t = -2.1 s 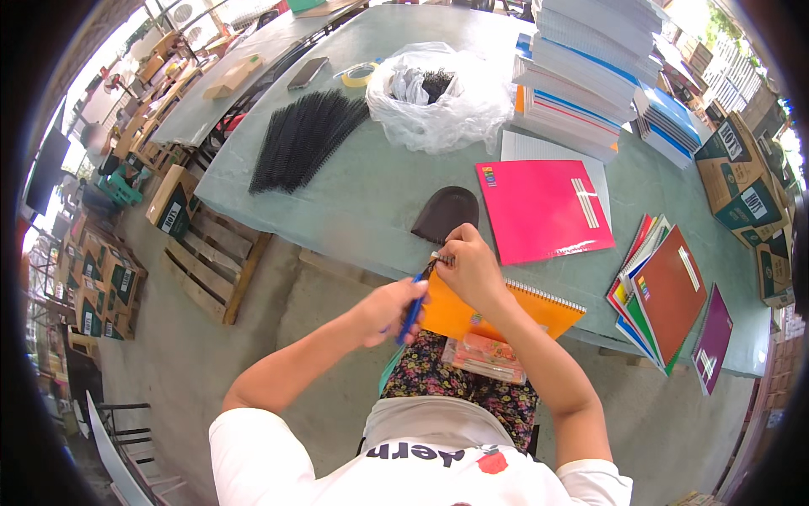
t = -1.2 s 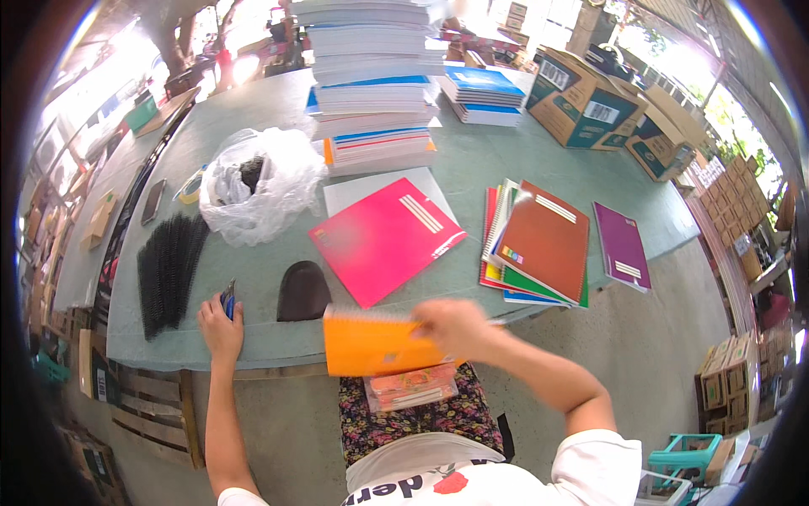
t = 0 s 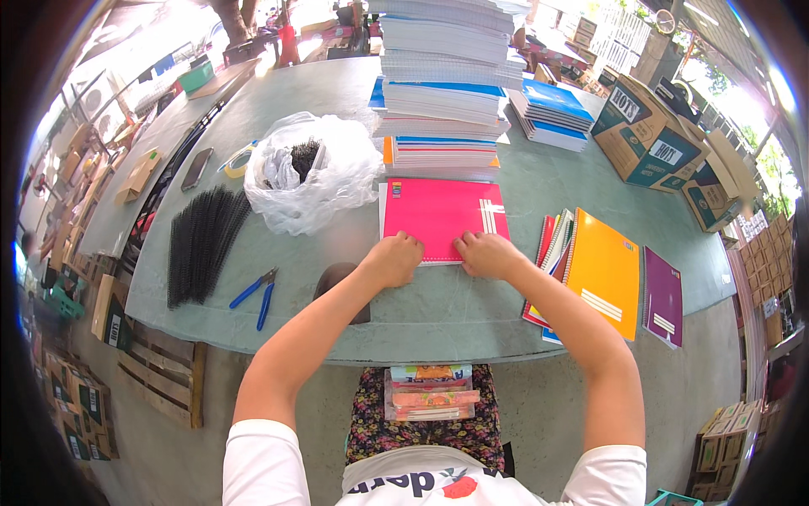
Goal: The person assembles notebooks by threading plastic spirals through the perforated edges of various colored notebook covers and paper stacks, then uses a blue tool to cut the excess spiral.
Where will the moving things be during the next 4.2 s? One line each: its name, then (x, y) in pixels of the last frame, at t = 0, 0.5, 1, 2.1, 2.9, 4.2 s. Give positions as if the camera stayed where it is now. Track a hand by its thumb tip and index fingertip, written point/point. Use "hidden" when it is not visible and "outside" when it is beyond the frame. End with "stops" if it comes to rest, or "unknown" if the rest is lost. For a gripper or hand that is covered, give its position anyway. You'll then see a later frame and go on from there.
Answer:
pink notebook: (444, 219) (464, 232) (450, 366) (425, 363) stops
black plastic spiral coil: hidden hidden hidden hidden (192, 294) (299, 408)
left hand: (404, 268)/(408, 254) (411, 241)/(413, 233) (395, 350)/(390, 342) (261, 275)/(263, 279) (167, 275)/(169, 274) (351, 359)/(348, 360)
right hand: (464, 262)/(458, 244) (506, 255)/(515, 212) (501, 372)/(502, 358) outside outside (371, 349)/(363, 339)

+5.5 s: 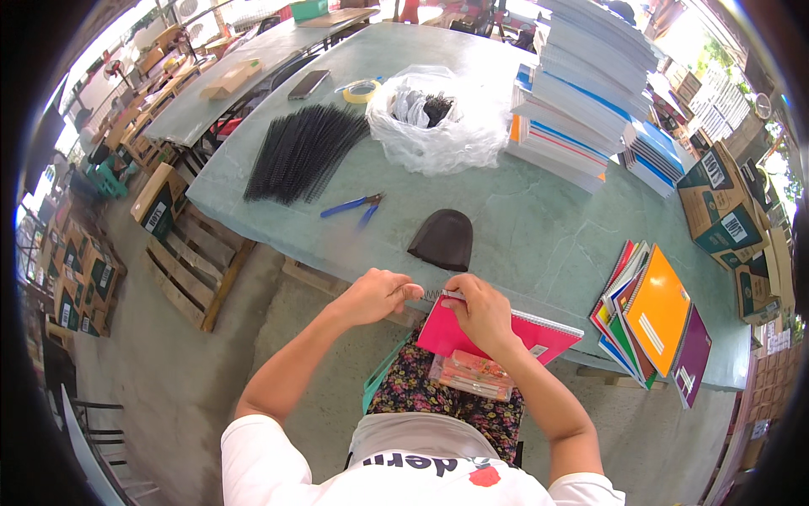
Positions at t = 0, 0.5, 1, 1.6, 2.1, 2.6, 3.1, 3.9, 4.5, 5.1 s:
black rubber pad: (442, 239) (418, 243) (418, 291) (440, 334) (459, 328) (473, 333) (500, 335) (504, 372) (532, 329) (520, 259)
black plastic spiral coil: (411, 295) (449, 283) (435, 294) (412, 284) (443, 281) (461, 291) (473, 293) (489, 306) stops
left hand: (416, 295)/(416, 280) (425, 248)/(429, 205) (421, 313)/(440, 295) (430, 321)/(449, 308) (443, 306)/(459, 290) (463, 332)/(477, 319) (483, 314)/(501, 298) (504, 338)/(524, 327) (522, 312)/(543, 292) (544, 347)/(547, 336)
right hand: (442, 296)/(449, 289) (493, 308)/(503, 303) (488, 320)/(496, 319) (479, 315)/(486, 317) (517, 340)/(522, 328) (539, 345)/(541, 336) (545, 337)/(539, 332) (558, 334)/(539, 330) (565, 336)/(532, 332) (526, 349)/(525, 343)

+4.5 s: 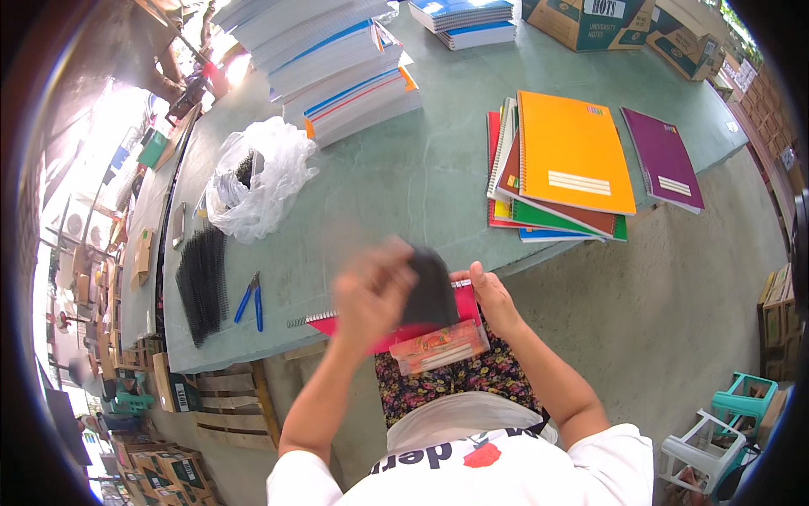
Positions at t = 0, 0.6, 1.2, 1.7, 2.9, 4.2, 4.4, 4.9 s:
blue-handled cutting pliers: (252, 299) (252, 299) (252, 299) (252, 299) (272, 297) (328, 336) (320, 360) (271, 287)
black rubber pad: (426, 288) (368, 235) stops
black plastic spiral coil: (373, 304) (378, 298) (378, 299) (379, 293) (398, 269) (390, 289) (372, 293) (380, 297)
left hand: (401, 282)/(400, 253) (455, 293)/(453, 279) (467, 285)/(466, 278) (466, 277)/(462, 271) (287, 310)/(279, 307) (342, 345)/(339, 334) (332, 364)/(336, 345) (281, 289)/(263, 276)
right hand: (466, 269)/(438, 285) (453, 300)/(449, 294) (463, 293)/(463, 291) (465, 285)/(462, 284) (414, 258)/(403, 244) (333, 314)/(332, 302) (258, 236)/(252, 216) (409, 312)/(404, 286)

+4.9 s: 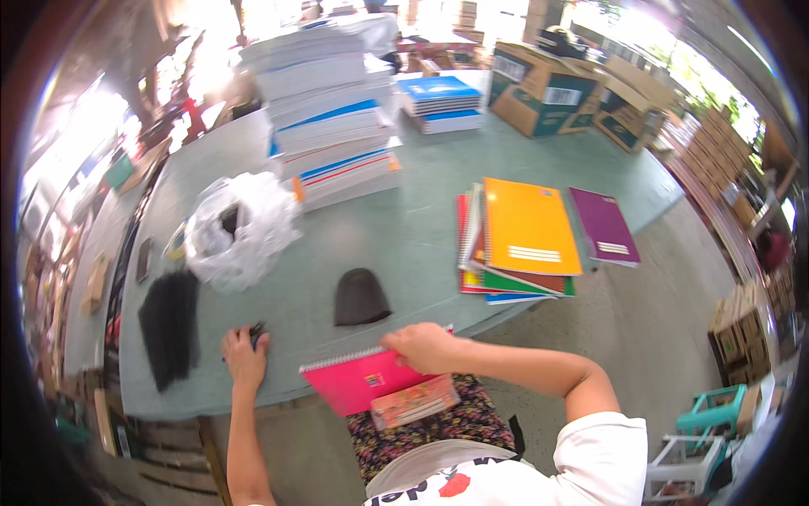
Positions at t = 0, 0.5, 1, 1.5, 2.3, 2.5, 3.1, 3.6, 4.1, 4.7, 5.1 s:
pink notebook: (377, 376) (556, 196) (547, 226) (547, 226) (568, 181) (567, 180) hidden hidden hidden hidden hidden
purple spiral notebook: (604, 226) (604, 226) (614, 215) (517, 245) (526, 255) (518, 237) (511, 231) (505, 232) (509, 232) (515, 218) (501, 226)
pile of multicolored spiral notebooks: (506, 259) (506, 259) (506, 259) (506, 259) (518, 229) (524, 193) (513, 181) (508, 186) (509, 183) (513, 179) (501, 185)
black plastic spiral coil: (369, 353) (609, 195) (597, 224) (597, 224) hidden hidden hidden hidden hidden hidden hidden
left hand: (264, 338)/(247, 323) (493, 235)/(520, 196) (544, 258)/(531, 246) (507, 236)/(461, 208) (494, 240)/(462, 223) (480, 231)/(440, 183) (466, 222)/(430, 160) (463, 213)/(417, 172) (471, 237)/(438, 219) (474, 209)/(449, 176) (466, 255)/(447, 218)
right hand: (396, 367)/(391, 344) (596, 174)/(603, 155) (625, 226)/(621, 226) (580, 237)/(578, 235) (572, 279)/(570, 253) (571, 258)/(577, 220) (554, 244)/(564, 188) (539, 230)/(546, 202) (539, 221)/(549, 192) (538, 216)/(549, 194) (512, 266)/(526, 237)

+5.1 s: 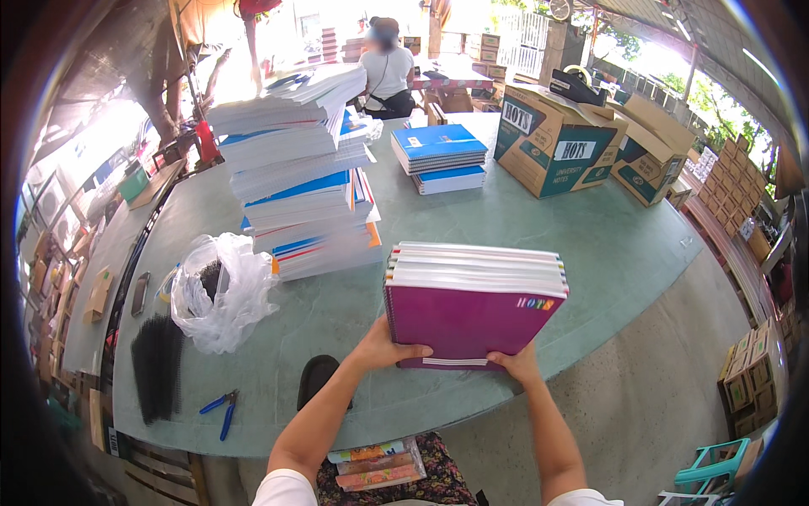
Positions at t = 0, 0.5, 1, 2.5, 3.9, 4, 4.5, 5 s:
purple spiral notebook: (468, 328) (479, 346) (496, 248) (414, 130) stops
pile of multicolored spiral notebooks: (475, 276) (476, 357) (479, 255) (420, 152) stops
stack of unbound notebooks: (286, 101) (286, 101) (286, 101) (283, 102) (416, 178) (451, 237) (432, 346) (400, 333)
small blue-handled pliers: (288, 81) (288, 81) (288, 81) (288, 81) hidden hidden (279, 88) (267, 125)
left hand: (428, 354)/(415, 307) (435, 353)/(441, 353) (470, 297)/(457, 278) (434, 365)/(431, 332) (548, 191)/(512, 148) (532, 256)/(524, 217) (292, 101)/(283, 76) (309, 382)/(309, 357)
right hand: (484, 360)/(507, 323) (554, 379)/(508, 378) (522, 308)/(508, 288) (327, 76)/(339, 97) (542, 211)/(520, 192) (560, 269)/(536, 249) (496, 364)/(484, 353) (465, 339)/(458, 334)

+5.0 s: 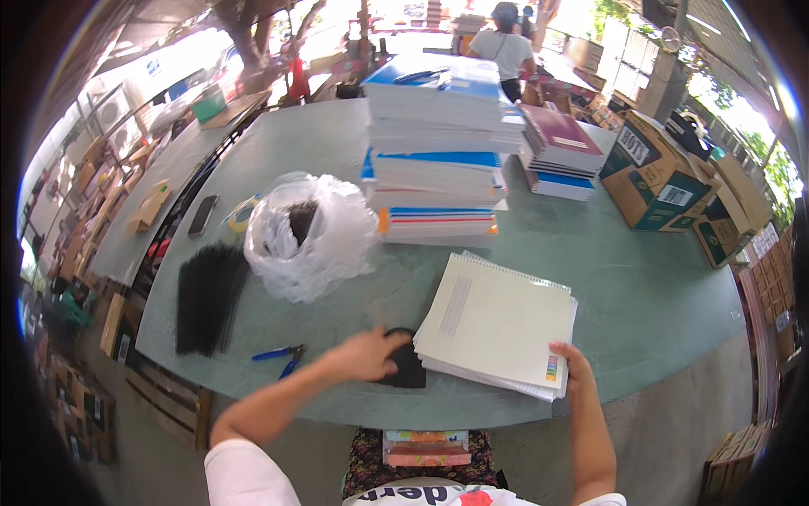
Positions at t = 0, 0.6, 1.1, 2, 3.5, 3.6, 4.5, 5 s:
black rubber pad: (402, 359) (323, 342) (322, 319) stops
stack of unbound notebooks: (497, 325) (457, 299) (446, 311) (432, 321) stops
red notebook: hidden hidden hidden (421, 318) (418, 418) (418, 418) (427, 426) (422, 445)
left hand: (395, 352)/(401, 327) (318, 346)/(320, 332) (331, 331)/(320, 314) (371, 376)/(372, 353) (238, 329)/(230, 324) (239, 329)/(229, 322) (218, 314)/(217, 315) (127, 335)/(129, 324)
right hand: (551, 348)/(541, 340) (520, 302)/(528, 288) (406, 354)/(383, 322) (468, 286)/(470, 259) (498, 388)/(493, 382) (498, 387)/(494, 382) (382, 414)/(388, 391) (408, 434)/(396, 426)

